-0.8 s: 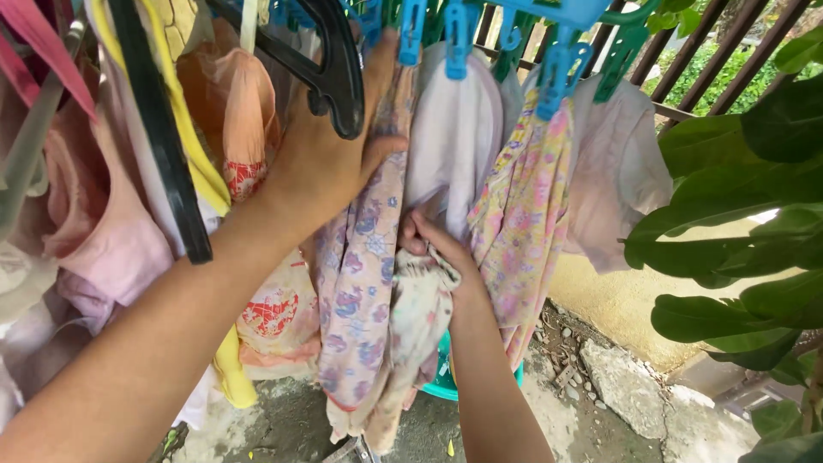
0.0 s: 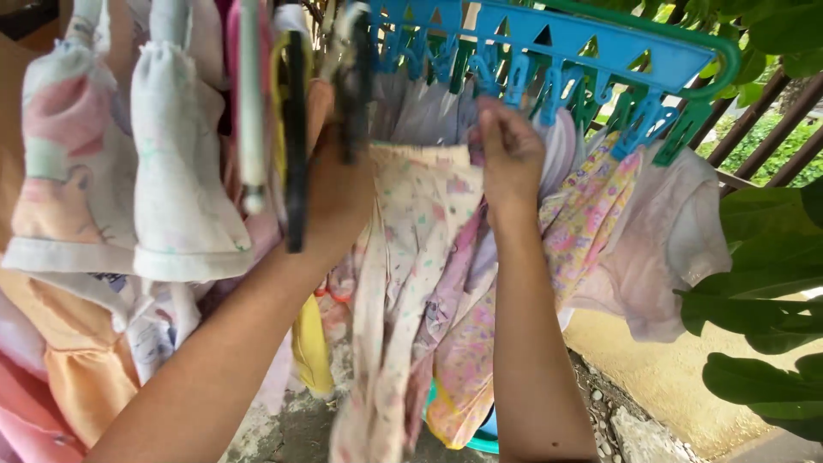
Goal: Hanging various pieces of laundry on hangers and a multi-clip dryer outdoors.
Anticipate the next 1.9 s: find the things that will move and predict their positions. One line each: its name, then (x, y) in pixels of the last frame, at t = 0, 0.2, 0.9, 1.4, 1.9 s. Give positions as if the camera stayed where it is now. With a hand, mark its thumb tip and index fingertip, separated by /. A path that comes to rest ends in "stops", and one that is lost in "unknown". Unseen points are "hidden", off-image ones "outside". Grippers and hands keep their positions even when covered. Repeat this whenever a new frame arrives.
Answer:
cream patterned baby pants: (401, 264) (421, 249) (363, 262) (390, 258) (414, 267)
left hand: (374, 161)/(357, 131) (414, 170)/(421, 159) (395, 134)/(387, 126) (473, 48)/(463, 68) (475, 60)/(478, 63)
right hand: (484, 110)/(480, 99) (478, 118)/(462, 114) (412, 134)/(424, 115) (444, 128)/(426, 123) (480, 123)/(461, 125)

